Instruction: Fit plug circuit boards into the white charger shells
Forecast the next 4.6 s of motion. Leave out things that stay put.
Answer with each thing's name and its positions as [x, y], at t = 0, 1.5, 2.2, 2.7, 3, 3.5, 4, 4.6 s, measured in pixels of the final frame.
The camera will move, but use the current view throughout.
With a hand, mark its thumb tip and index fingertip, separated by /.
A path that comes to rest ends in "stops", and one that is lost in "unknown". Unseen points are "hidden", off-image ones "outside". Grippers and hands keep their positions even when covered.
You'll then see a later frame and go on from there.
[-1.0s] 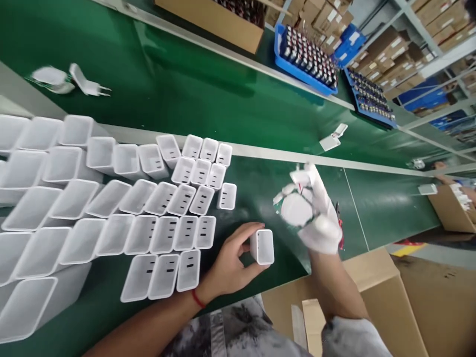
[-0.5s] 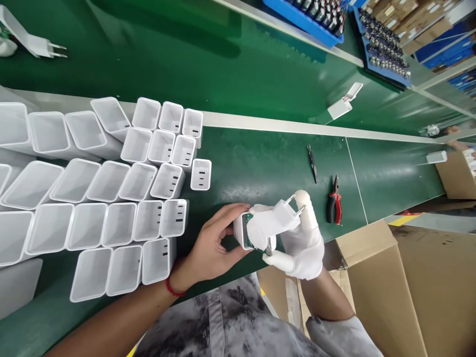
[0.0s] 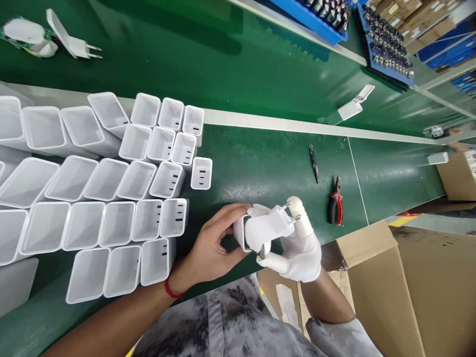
white charger shell: [242, 232] [261, 233] [262, 224] [272, 230] [271, 230] [282, 231] [267, 205] [309, 182]
circuit board with white plug: [262, 230] [242, 231] [248, 236] [255, 236] [250, 225] [278, 196] [283, 181] [333, 160]
left hand: [250, 245]/[254, 213] [245, 233]/[252, 210] [245, 236]/[255, 212] [244, 235]/[257, 211] [248, 227]/[253, 218] [248, 239]/[257, 216] [242, 230]/[251, 215] [243, 229]/[251, 216]
right hand: [257, 261]/[292, 200] [253, 238]/[247, 200] [249, 240]/[245, 209] [255, 229]/[245, 205] [271, 240]/[270, 206] [285, 209]/[270, 201] [281, 204]/[281, 198] [334, 178]/[334, 162]

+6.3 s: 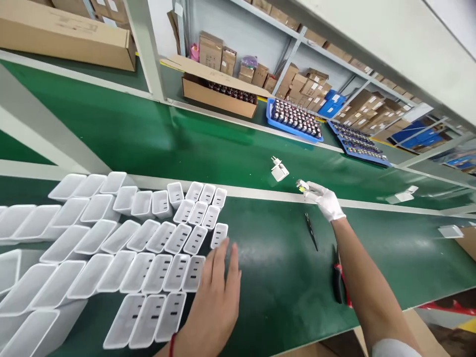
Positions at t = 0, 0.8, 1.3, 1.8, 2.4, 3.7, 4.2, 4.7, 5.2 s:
white charger shell: [219, 236] [250, 273] [255, 285] [254, 286] [255, 282] [255, 289] [261, 287] [258, 281] [259, 288]
circuit board with white plug: [304, 187] [282, 291] [269, 294] [263, 291] [261, 275] [262, 283] [259, 298] [266, 291] [264, 279]
left hand: [231, 276]/[240, 250] [250, 289]/[249, 257] [248, 295]/[261, 265] [246, 295]/[261, 267] [251, 294]/[254, 265] [250, 294]/[262, 270] [255, 299]/[265, 272] [254, 292]/[262, 267] [251, 281]/[255, 260]
right hand: [303, 191]/[305, 183] [283, 303]/[285, 262] [277, 300]/[271, 279] [269, 299]/[268, 282] [279, 310]/[281, 261] [257, 301]/[249, 279] [264, 304]/[255, 279] [262, 294]/[251, 280] [269, 300]/[263, 269]

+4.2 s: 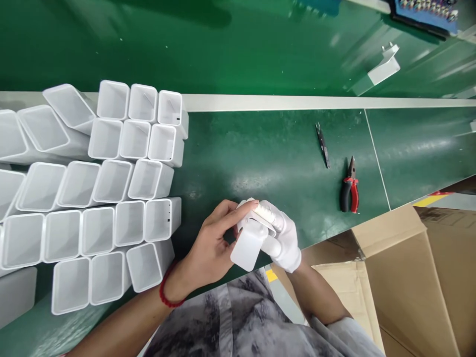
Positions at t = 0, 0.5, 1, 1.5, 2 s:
white charger shell: [257, 220] [252, 215] [254, 222] [274, 209] [264, 209]
circuit board with white plug: [251, 238] [261, 226] [257, 211] [290, 175] [277, 169]
left hand: [250, 232]/[260, 204] [247, 226]/[256, 198] [242, 216]/[247, 191] [242, 227]/[247, 199] [239, 225]/[249, 212]
right hand: [259, 241]/[246, 213] [256, 232]/[243, 214] [266, 235]/[256, 200] [287, 198]/[273, 182] [275, 193]/[261, 174]

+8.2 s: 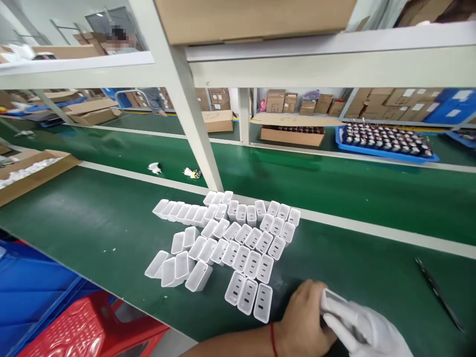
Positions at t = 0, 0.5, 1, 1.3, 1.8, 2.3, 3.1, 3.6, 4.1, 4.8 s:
white charger shell: [334, 305] [311, 316] [292, 318] [299, 317] [306, 317] [313, 314] [350, 324] [358, 325] [330, 310] [314, 319]
circuit board with white plug: [193, 174] [193, 174] [193, 174] [193, 174] [193, 174] [193, 174] [193, 174] [236, 176] [302, 218] [341, 291]
left hand: [335, 333]/[328, 293] [327, 328]/[312, 271] [314, 310]/[310, 277] [323, 312]/[316, 275] [321, 313]/[317, 273] [327, 314]/[322, 274] [325, 326]/[325, 291] [334, 320]/[332, 294] [321, 305]/[320, 273] [328, 313]/[332, 283]
right hand: [338, 311]/[325, 296] [334, 332]/[307, 267] [314, 315]/[312, 258] [317, 311]/[316, 258] [320, 312]/[315, 260] [319, 312]/[314, 262] [269, 190]/[266, 174] [255, 184]/[255, 176] [357, 252]/[352, 222] [346, 323]/[379, 273]

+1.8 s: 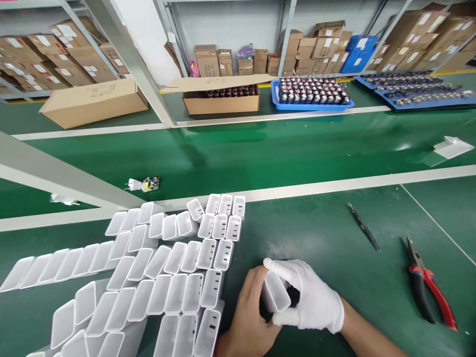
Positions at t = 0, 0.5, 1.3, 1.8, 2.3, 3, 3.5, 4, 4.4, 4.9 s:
white charger shell: [276, 292] [282, 286] [311, 279] [317, 274] [294, 276] [283, 289] [283, 293] [283, 295] [283, 287] [292, 280]
circuit board with white plug: [145, 184] [145, 184] [145, 184] [170, 183] [245, 270] [285, 310] [280, 304] [282, 303] [285, 294] [292, 296]
left hand: [281, 307]/[271, 267] [285, 310]/[275, 267] [287, 314]/[282, 279] [295, 297]/[290, 273] [278, 304]/[272, 271] [286, 308]/[285, 275] [282, 308]/[281, 272] [283, 309]/[282, 273] [281, 304]/[277, 272] [280, 308]/[279, 270]
right hand: [275, 324]/[264, 260] [274, 322]/[264, 261] [201, 187]/[192, 166] [186, 181]/[186, 170] [297, 255]/[291, 206] [300, 331]/[323, 258] [296, 326]/[318, 266] [298, 327]/[317, 264] [291, 338]/[310, 255] [285, 309]/[274, 272]

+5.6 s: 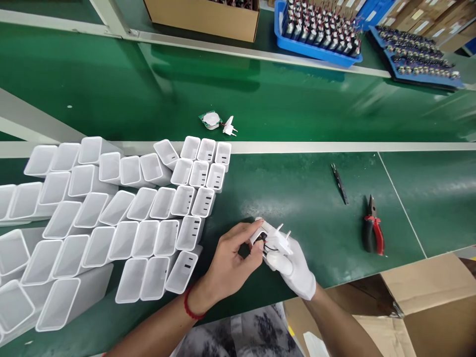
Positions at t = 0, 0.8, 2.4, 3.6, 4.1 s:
white charger shell: [262, 238] [267, 238] [281, 187] [301, 123] [301, 123]
circuit board with white plug: [274, 239] [277, 237] [300, 159] [305, 107] [305, 107]
white charger shell: [203, 202] [203, 202] [203, 202] [204, 201] [262, 230]
circuit board with white plug: [215, 121] [215, 121] [215, 121] [324, 138] [320, 253]
left hand: [262, 242]/[268, 222] [260, 238]/[266, 215] [260, 235]/[266, 224] [215, 229]/[220, 214] [263, 247]/[264, 239]
right hand: [268, 255]/[255, 225] [273, 246]/[258, 226] [291, 176]/[281, 167] [315, 150]/[326, 135] [306, 246]/[313, 206]

